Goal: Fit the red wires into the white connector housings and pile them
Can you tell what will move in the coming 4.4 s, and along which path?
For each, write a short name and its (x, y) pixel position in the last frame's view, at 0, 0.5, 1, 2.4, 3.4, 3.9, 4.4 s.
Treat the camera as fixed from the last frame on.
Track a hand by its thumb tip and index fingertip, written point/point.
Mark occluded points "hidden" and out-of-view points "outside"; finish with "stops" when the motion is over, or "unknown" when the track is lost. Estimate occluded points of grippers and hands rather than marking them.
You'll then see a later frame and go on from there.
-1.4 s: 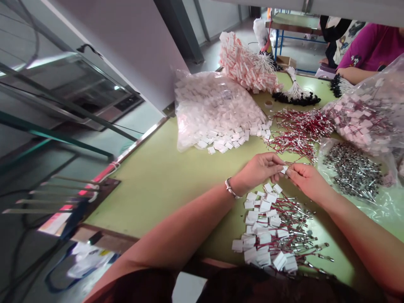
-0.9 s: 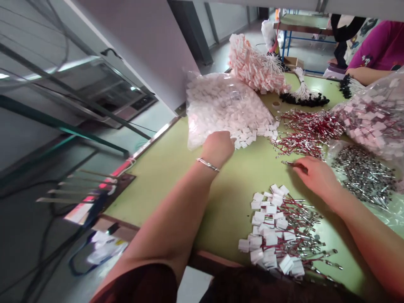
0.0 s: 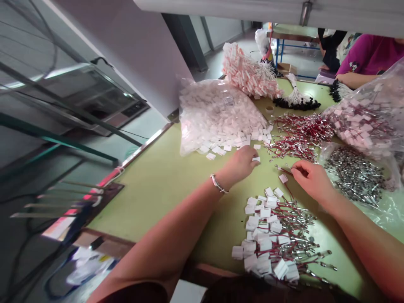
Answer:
white connector housing: (256, 159) (279, 170) (278, 172) (284, 186) (284, 186) (284, 186) hidden
white connector housing: (257, 146) (257, 146) (257, 146) (255, 154) (283, 170) (283, 173) (281, 177)
red wire with metal terminals: (287, 170) (289, 170) (288, 172) (291, 189) hidden hidden hidden
red wire with metal terminals: hidden hidden hidden (290, 168) (293, 174) (291, 177) hidden
left hand: (258, 162)/(258, 161) (282, 172)/(281, 167) (280, 174)/(281, 170) (257, 156)/(259, 154) (282, 170)/(280, 167) (285, 174)/(280, 171) (256, 151)/(255, 153)
right hand: (292, 171)/(291, 174) (293, 171)/(291, 174) (293, 173)/(292, 178) (297, 167)/(297, 169) (285, 173)/(295, 182) (286, 175)/(294, 186) (279, 192)/(286, 201)

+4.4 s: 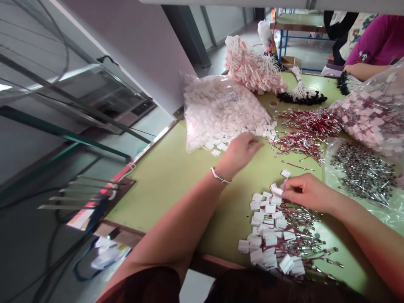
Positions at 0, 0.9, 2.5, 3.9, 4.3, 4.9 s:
white connector housing: (259, 141) (277, 161) hidden hidden hidden hidden
red wire with metal terminals: hidden hidden hidden (303, 174) (299, 172) (292, 163)
left hand: (260, 147)/(259, 149) (278, 159)/(280, 158) (296, 170)/(293, 179) (293, 176)/(295, 172) (293, 168)/(291, 173) (292, 163)/(302, 156)
right hand: (283, 188)/(291, 197) (292, 170)/(296, 181) (293, 173)/(296, 181) (347, 150)/(345, 156) (375, 164)/(383, 167) (347, 158)/(346, 160)

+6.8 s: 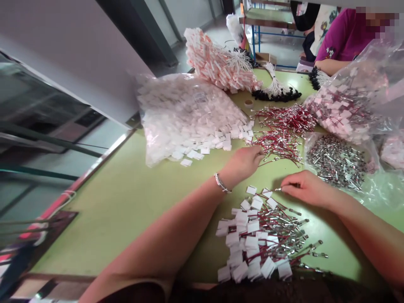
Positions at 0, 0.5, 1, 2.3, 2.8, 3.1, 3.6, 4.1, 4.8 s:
red wire with metal terminals: (271, 190) (270, 181) stops
red wire with metal terminals: hidden hidden (270, 145) (283, 167) (277, 179) stops
red wire with metal terminals: hidden hidden hidden hidden hidden (282, 121) (279, 149) (290, 159) (277, 175)
left hand: (260, 157)/(262, 160) (268, 169)/(268, 175) (268, 144)/(268, 148) (277, 171)/(275, 178) (283, 145)/(284, 148) (285, 120)/(283, 123) (282, 151)/(280, 159) (287, 160)/(288, 168) (278, 150)/(276, 153)
right hand: (283, 190)/(284, 197) (295, 163)/(291, 162) (321, 160)/(328, 161) (285, 167)/(287, 170) (303, 158)/(298, 161) (321, 153)/(315, 149) (312, 152)/(308, 152) (295, 160)/(297, 162) (318, 148)/(317, 150)

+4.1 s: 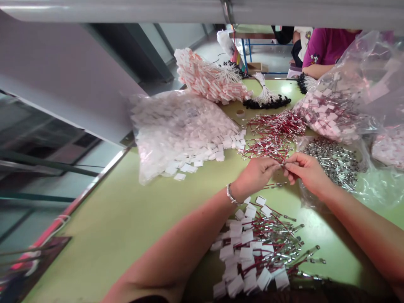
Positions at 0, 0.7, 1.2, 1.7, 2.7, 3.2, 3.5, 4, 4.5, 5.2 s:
red wire with metal terminals: (281, 165) (270, 182) (270, 182) (270, 182) hidden hidden hidden hidden hidden hidden
red wire with metal terminals: hidden hidden (264, 149) (273, 153) (281, 177) (274, 188) (274, 188) (274, 188) hidden hidden
red wire with metal terminals: hidden hidden hidden hidden hidden (269, 149) (261, 142) (281, 161) (284, 169) (273, 184)
left hand: (278, 167)/(280, 174) (270, 156)/(268, 159) (264, 152)/(264, 155) (270, 156)/(273, 159) (279, 160)/(287, 160) (270, 149)/(272, 150) (261, 143)/(263, 143) (282, 162)/(281, 169) (278, 171)/(280, 178) (275, 160)/(279, 163)
right hand: (284, 166)/(286, 167) (309, 151)/(308, 153) (313, 154)/(312, 156) (294, 160)/(291, 161) (287, 174)/(291, 183) (314, 160)/(314, 159) (312, 161)/(315, 164) (289, 164)/(286, 162) (288, 171)/(293, 179) (307, 152)/(306, 156)

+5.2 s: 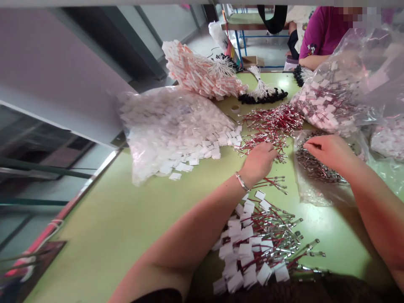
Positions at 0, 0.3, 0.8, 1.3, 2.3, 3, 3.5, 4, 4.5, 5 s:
red wire with metal terminals: hidden (268, 147) (264, 154) (278, 157) (267, 172) (267, 177) hidden hidden hidden hidden
red wire with metal terminals: hidden hidden hidden hidden hidden (265, 149) (246, 153) (261, 141) (278, 155) (279, 158)
left hand: (273, 156)/(276, 158) (268, 148)/(272, 149) (267, 149)/(270, 151) (276, 155)/(277, 163) (261, 160)/(265, 164) (265, 155)/(265, 159) (252, 136)/(252, 138) (264, 141)/(265, 148) (277, 158)/(276, 169) (277, 160)/(277, 169)
right hand: (305, 145)/(305, 150) (310, 155)/(309, 155) (311, 143)/(310, 145) (288, 156)/(286, 155) (283, 172)/(280, 176) (310, 157)/(310, 156) (306, 151)/(304, 153) (307, 148)/(306, 152) (289, 160)/(283, 161) (288, 161)/(284, 165)

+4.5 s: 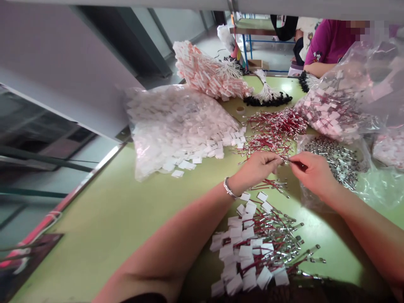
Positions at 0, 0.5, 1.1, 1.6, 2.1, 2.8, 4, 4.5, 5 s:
red wire with metal terminals: (282, 159) (282, 162) (284, 174) (269, 182) (269, 182) (269, 182) hidden hidden hidden
red wire with metal terminals: hidden hidden hidden (249, 163) (246, 151) hidden (281, 162) (279, 166) (263, 173)
left hand: (281, 161)/(279, 172) (281, 164)/(280, 173) (280, 175)/(279, 178) (248, 151)/(240, 159) (245, 156)/(243, 159) unknown
right hand: (292, 164)/(286, 165) (292, 165)/(287, 169) (290, 175)/(288, 181) (292, 168)/(289, 170) (320, 154)/(319, 158) (314, 158)/(316, 161) (289, 167)/(281, 169) (287, 168)/(284, 172) (272, 178)/(272, 177)

